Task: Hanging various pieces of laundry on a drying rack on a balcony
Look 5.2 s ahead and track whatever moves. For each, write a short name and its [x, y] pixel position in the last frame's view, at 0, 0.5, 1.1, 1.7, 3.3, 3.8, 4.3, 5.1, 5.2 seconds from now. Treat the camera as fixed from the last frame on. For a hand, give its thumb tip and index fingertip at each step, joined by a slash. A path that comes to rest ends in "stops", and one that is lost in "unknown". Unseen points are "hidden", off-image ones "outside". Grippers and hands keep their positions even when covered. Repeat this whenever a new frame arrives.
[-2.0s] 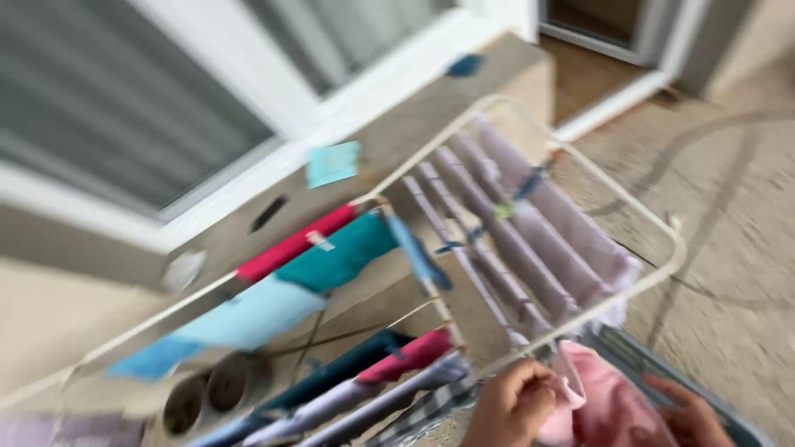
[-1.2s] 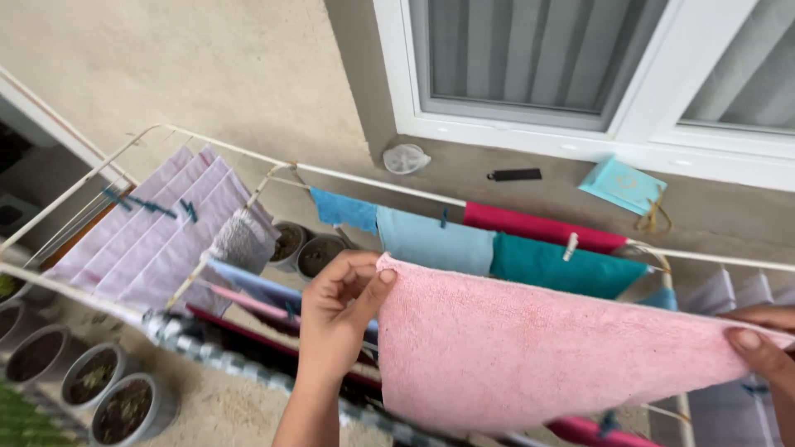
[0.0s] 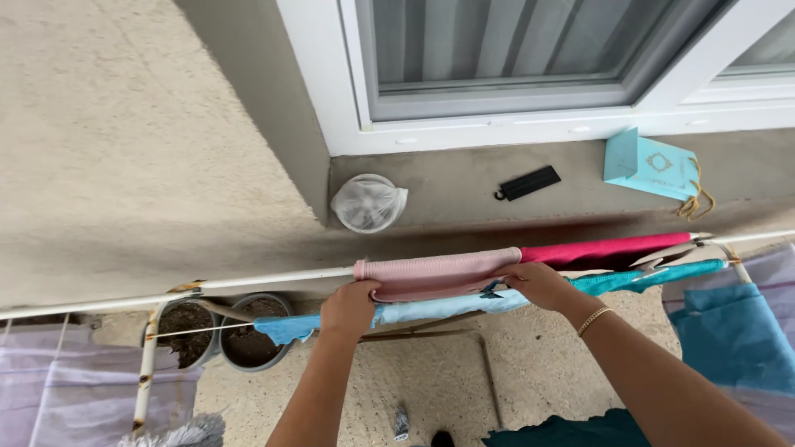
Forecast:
left hand: [364, 298]/[381, 288] [366, 302]/[369, 294] [688, 445]/[699, 418] outside outside unknown
right hand: [504, 278]/[492, 274] [531, 283]/[514, 270] outside outside outside unknown

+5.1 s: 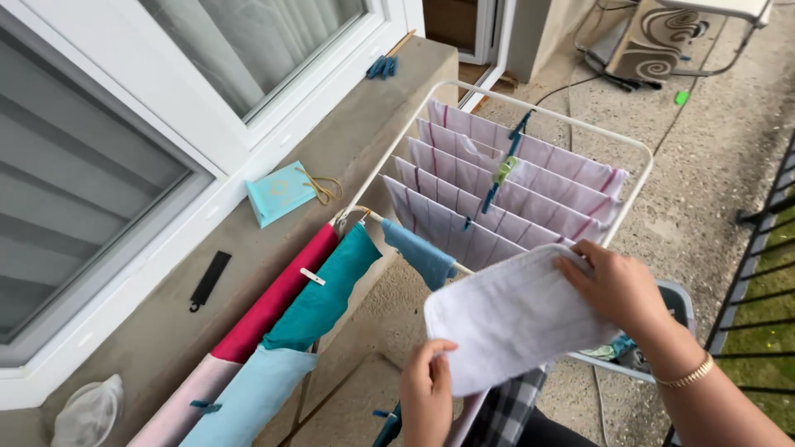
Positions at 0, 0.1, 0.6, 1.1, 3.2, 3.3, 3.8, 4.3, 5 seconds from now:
white rounded cloth pad: [515, 317] [501, 292] [495, 289] [504, 258] hidden hidden [494, 273] stops
turquoise cloth: hidden hidden hidden hidden [628, 316] [635, 301] [719, 295] [646, 298] outside
left hand: [441, 358]/[455, 347] [432, 320]/[446, 311] [436, 301]/[442, 293] [488, 239]/[490, 231] unknown
right hand: [559, 266]/[572, 258] [544, 245]/[556, 243] [529, 234]/[540, 233] [596, 191]/[593, 203] [638, 325]/[637, 327] [649, 308]/[647, 311] [720, 303]/[719, 308] [658, 269]/[621, 264] [414, 365]/[403, 354]

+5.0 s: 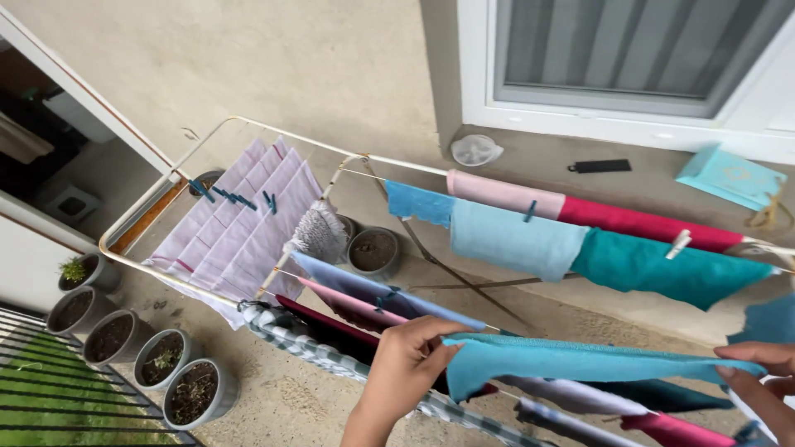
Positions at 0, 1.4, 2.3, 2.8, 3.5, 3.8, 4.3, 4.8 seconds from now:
turquoise cloth: [584, 363] [407, 112] [419, 177] stops
left hand: [461, 348]/[474, 330] [342, 102]/[343, 106] [370, 140]/[381, 147] [498, 255]/[507, 257] outside outside outside outside
right hand: [722, 366]/[719, 353] [456, 122]/[459, 121] [450, 185]/[442, 193] [518, 318]/[517, 317] outside outside outside outside

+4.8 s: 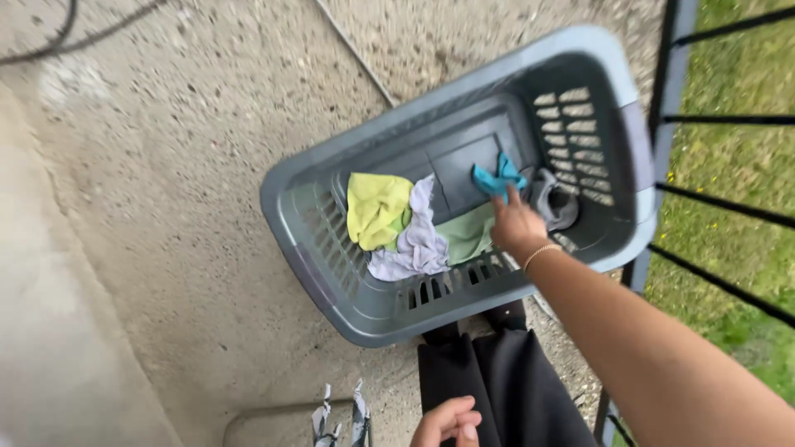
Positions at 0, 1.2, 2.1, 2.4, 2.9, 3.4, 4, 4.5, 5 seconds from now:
turquoise cloth: [499, 178] hidden hidden hidden hidden hidden hidden outside hidden
light green cloth: [467, 233] hidden outside outside outside outside outside outside outside

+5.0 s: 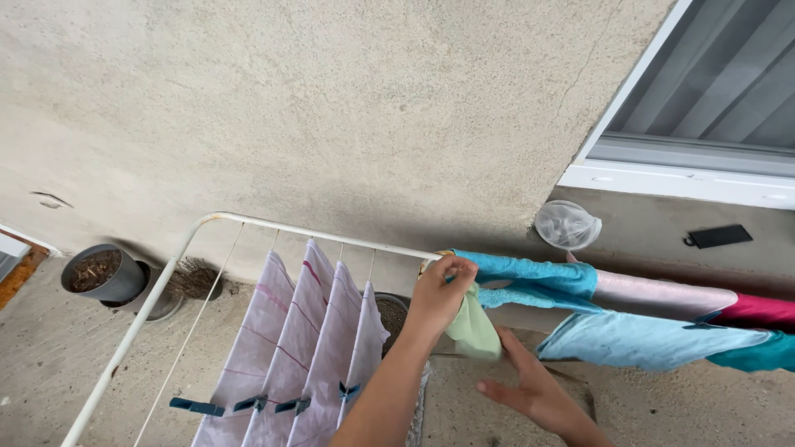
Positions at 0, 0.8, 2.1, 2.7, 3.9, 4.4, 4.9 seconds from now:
light green cloth: [472, 325] [512, 394] [457, 238] [422, 291] stops
left hand: [475, 270]/[480, 273] [523, 425]/[524, 356] [319, 227]/[341, 223] [397, 397]/[402, 377] unknown
right hand: [478, 376]/[480, 327] [571, 400]/[565, 396] [562, 334]/[566, 332] [615, 413]/[604, 410] unknown

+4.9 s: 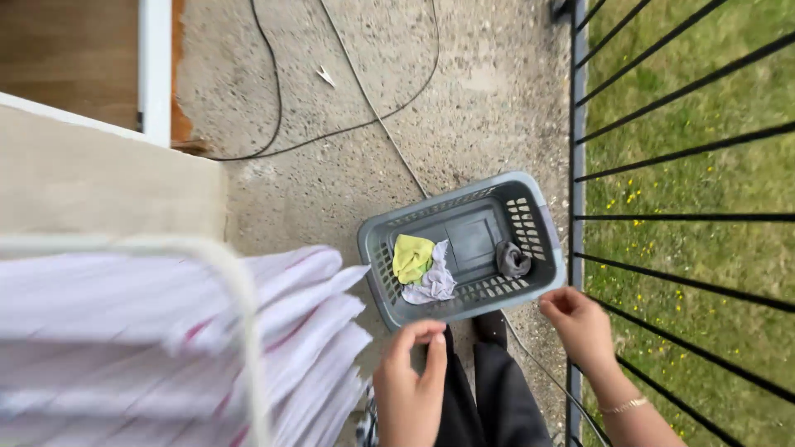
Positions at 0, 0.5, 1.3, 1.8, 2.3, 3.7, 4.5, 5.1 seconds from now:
grey cloth: [512, 260] [509, 253] [514, 420] outside hidden outside outside hidden
left hand: [434, 338]/[440, 331] [453, 313]/[458, 310] outside/[478, 404] unknown
right hand: [540, 306]/[540, 307] [508, 281]/[508, 275] [497, 416]/[503, 409] outside unknown

